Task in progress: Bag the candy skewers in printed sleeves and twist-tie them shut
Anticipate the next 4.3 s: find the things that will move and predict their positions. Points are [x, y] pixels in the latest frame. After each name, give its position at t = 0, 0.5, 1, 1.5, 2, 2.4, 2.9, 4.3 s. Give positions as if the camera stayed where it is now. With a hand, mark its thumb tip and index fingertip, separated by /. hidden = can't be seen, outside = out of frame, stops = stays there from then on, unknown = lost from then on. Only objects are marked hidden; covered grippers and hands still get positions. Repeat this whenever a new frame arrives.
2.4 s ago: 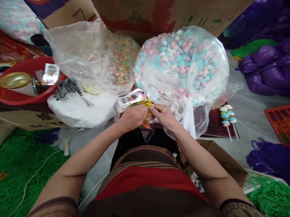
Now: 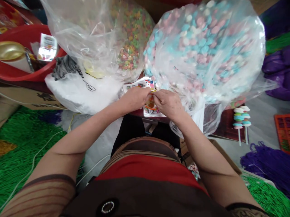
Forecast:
small orange candy packet: [151, 101] [154, 102] [154, 99] [159, 91] [156, 98] [154, 104] [153, 110] [163, 96]
left hand: [148, 95]/[147, 95] [153, 95]/[150, 97] [153, 90]/[150, 95] [158, 98]/[154, 99] [153, 98]/[148, 99] [151, 99]/[150, 101] [151, 102]/[152, 104] [147, 103]/[147, 105]
right hand: [155, 95]/[152, 99] [159, 91]/[156, 96] [155, 87]/[158, 94] [167, 85]/[163, 90] [159, 95]/[158, 93] [155, 101]/[154, 97] [156, 101]/[153, 101] [176, 82]/[171, 89]

